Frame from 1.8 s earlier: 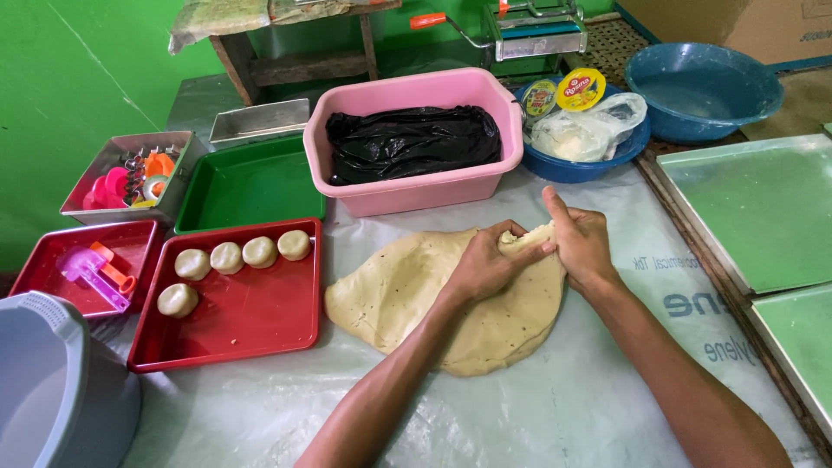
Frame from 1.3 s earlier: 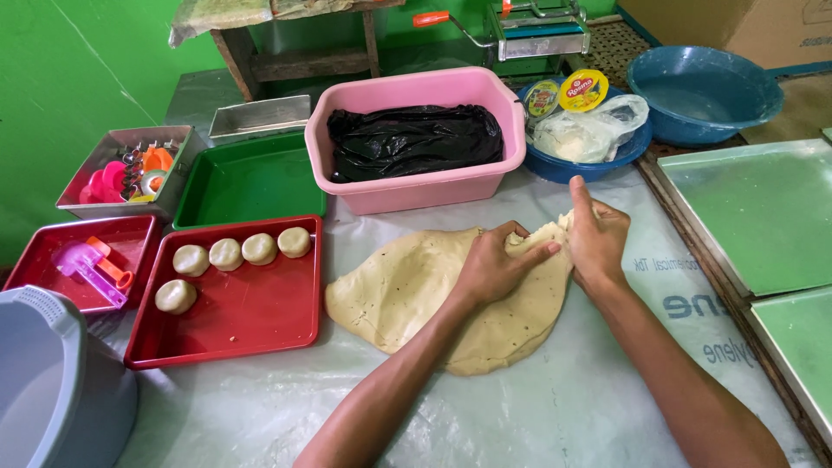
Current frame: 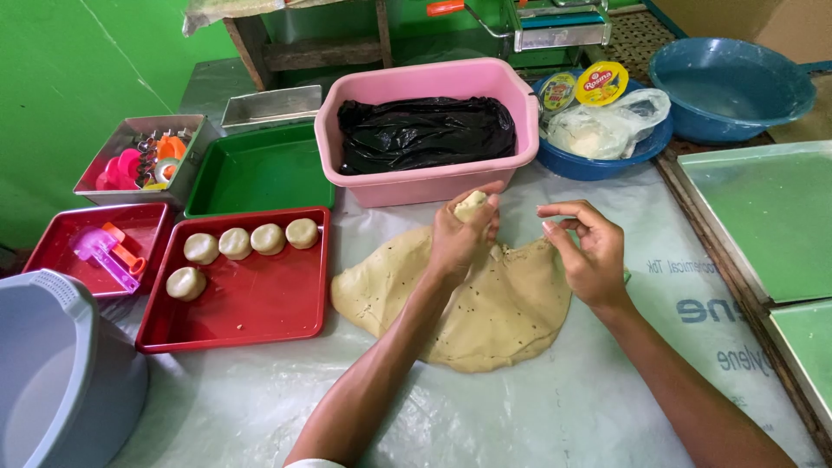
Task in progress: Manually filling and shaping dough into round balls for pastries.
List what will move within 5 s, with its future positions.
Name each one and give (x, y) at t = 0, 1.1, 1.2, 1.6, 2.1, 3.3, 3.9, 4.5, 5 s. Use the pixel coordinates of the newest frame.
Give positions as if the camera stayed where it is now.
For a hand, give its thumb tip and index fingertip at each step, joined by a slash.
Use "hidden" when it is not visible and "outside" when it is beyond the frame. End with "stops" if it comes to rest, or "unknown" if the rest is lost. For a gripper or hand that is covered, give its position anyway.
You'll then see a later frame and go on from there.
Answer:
small dough ball: (472, 207) hidden hidden (501, 234) (430, 256) (454, 238) (511, 236) (441, 255) (452, 260)
left hand: (497, 199)/(500, 189) (395, 202)/(474, 239) (396, 194)/(486, 228) (413, 209)/(461, 204) (416, 219)/(450, 203) (431, 203)/(467, 215) (423, 209)/(459, 203) (419, 209)/(460, 201) (473, 236)/(483, 222)
right hand: (539, 226)/(535, 213) (443, 225)/(439, 219) (458, 217)/(454, 225) (476, 200)/(484, 254) (439, 260)/(421, 244) (451, 255)/(444, 218) (479, 209)/(493, 253) (451, 257)/(428, 241) (464, 238)/(450, 207)

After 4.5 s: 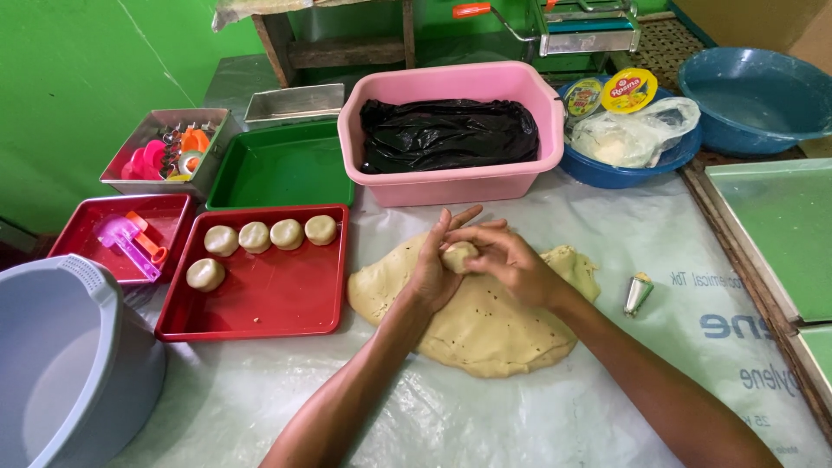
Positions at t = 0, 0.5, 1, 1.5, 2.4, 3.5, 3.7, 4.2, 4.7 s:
small dough ball: (459, 256) (469, 262) (460, 247) (457, 239) (465, 246) (471, 247) (471, 248) (470, 252) (473, 258)
left hand: (438, 209)/(479, 203) (491, 239)/(501, 225) (481, 214)/(477, 264) (485, 230)/(480, 218) (496, 237)/(484, 272) (502, 253)/(488, 268) (484, 236)/(489, 268) (476, 249)/(492, 238) (471, 245)/(491, 233)
right hand: (469, 258)/(446, 242) (484, 240)/(470, 209) (500, 220)/(485, 211) (506, 215)/(490, 211) (491, 225)/(488, 221) (481, 234)/(475, 227) (504, 207)/(500, 196) (521, 236)/(518, 232) (514, 241)/(502, 240)

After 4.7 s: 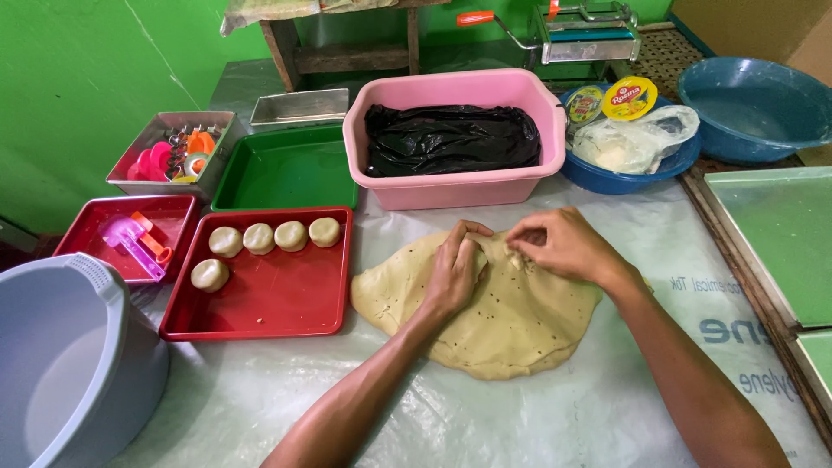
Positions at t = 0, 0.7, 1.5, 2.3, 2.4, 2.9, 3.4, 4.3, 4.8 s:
small dough ball: (477, 260) (475, 254) (469, 254) (533, 249) (525, 254) (472, 261) (462, 248) (470, 257) (474, 251)
left hand: (476, 248)/(495, 236) (475, 252)/(494, 238) (461, 215)/(480, 259) (451, 212)/(481, 211) (446, 209)/(485, 206) (461, 217)/(496, 222) (490, 233)/(494, 240) (477, 227)/(491, 237) (500, 240)/(492, 234)
right hand: (518, 244)/(506, 243) (489, 248)/(503, 247) (498, 223)/(496, 213) (504, 217)/(516, 266) (490, 226)/(504, 269) (461, 272)/(466, 218) (532, 239)/(531, 236) (523, 241)/(511, 238) (497, 253)/(489, 230)

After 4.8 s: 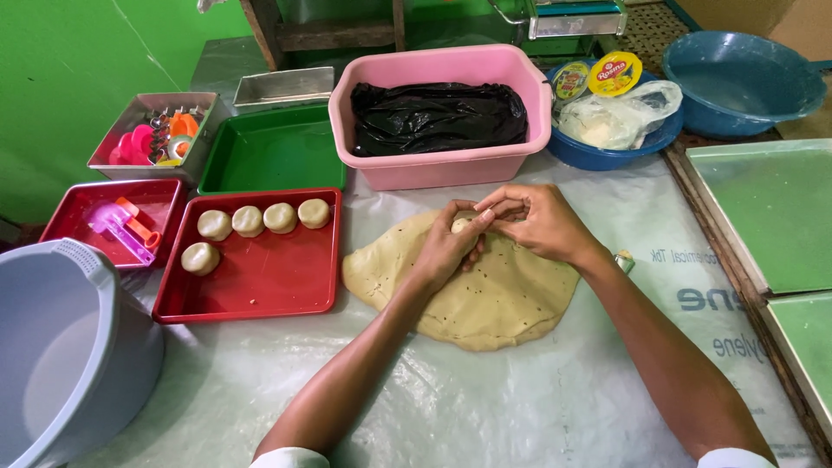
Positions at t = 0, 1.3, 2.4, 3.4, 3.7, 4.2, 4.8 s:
small dough ball: (463, 227) (462, 230) (462, 229) (465, 237) (465, 241) (467, 249) (475, 240)
left hand: (488, 215)/(480, 210) (470, 233)/(476, 199) (478, 214)/(472, 203) (474, 230)/(485, 213) (473, 209)/(481, 210) (471, 205)/(477, 205) (489, 218)/(488, 197)
right hand: (485, 228)/(477, 205) (506, 208)/(499, 200) (475, 234)/(479, 220) (519, 228)/(511, 223) (500, 209)/(494, 190) (463, 237)/(468, 229) (497, 208)/(491, 212)

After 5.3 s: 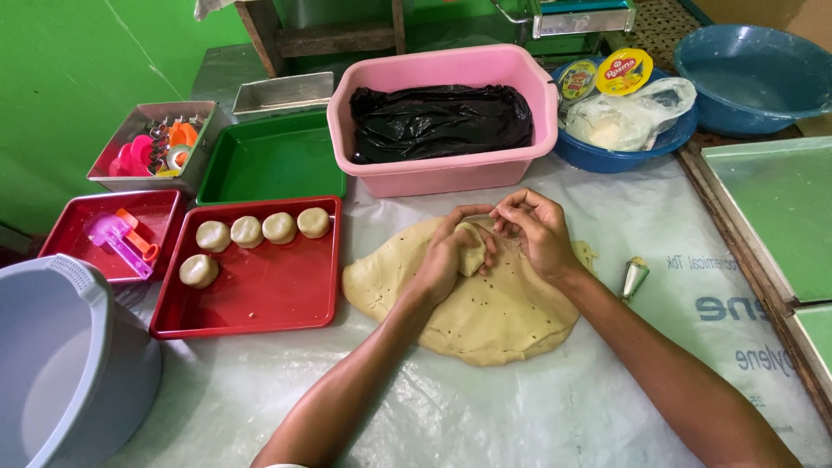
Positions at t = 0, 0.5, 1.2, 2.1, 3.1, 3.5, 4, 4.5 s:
small dough ball: (471, 250) (472, 246) (459, 247) hidden (452, 234) (454, 232) (466, 235) (467, 237)
left hand: (476, 240)/(490, 207) (470, 237)/(482, 207) (442, 197)/(475, 245) (468, 214)/(499, 208) (474, 217)/(473, 234) (483, 215)/(469, 254) (487, 236)/(491, 253) (486, 240)/(484, 261)
right hand: (502, 206)/(500, 208) (512, 201)/(501, 205) (477, 227)/(477, 212) (499, 210)/(500, 269) (491, 218)/(480, 216) (495, 215)/(486, 212) (469, 236)/(466, 224) (470, 245)/(466, 238)

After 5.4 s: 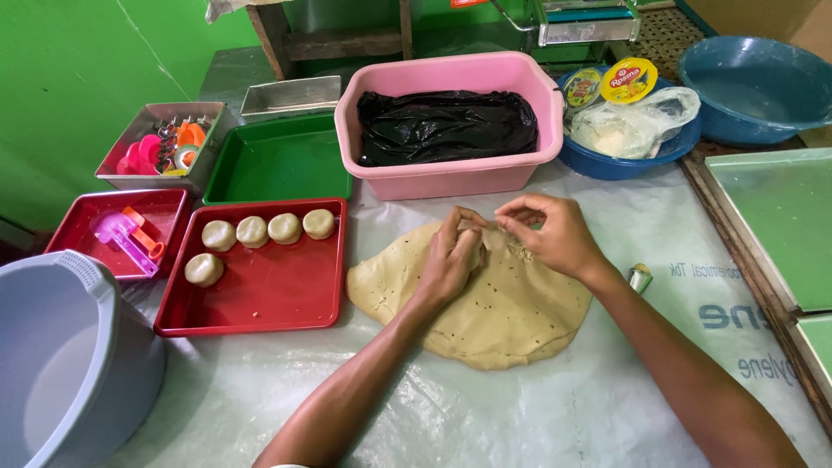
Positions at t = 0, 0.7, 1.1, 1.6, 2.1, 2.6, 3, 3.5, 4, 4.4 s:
small dough ball: (473, 244) (466, 238) (468, 244) (472, 244) (476, 241) (536, 246) (463, 283) (451, 250) (531, 253) hidden
left hand: (480, 233)/(490, 225) (476, 239)/(472, 210) (475, 232)/(479, 215) (472, 235)/(481, 212) (453, 201)/(482, 205) (453, 195)/(490, 207) (411, 200)/(473, 182) (392, 192)/(415, 136) (534, 276)/(504, 188) (490, 223)/(432, 141)
right hand: (504, 221)/(500, 215) (492, 246)/(502, 247) (490, 250)/(502, 254) (496, 239)/(514, 251) (476, 230)/(469, 213) (501, 215)/(516, 252) (435, 299)/(440, 254) (465, 227)/(449, 181) (569, 174)/(535, 125) (509, 233)/(463, 173)

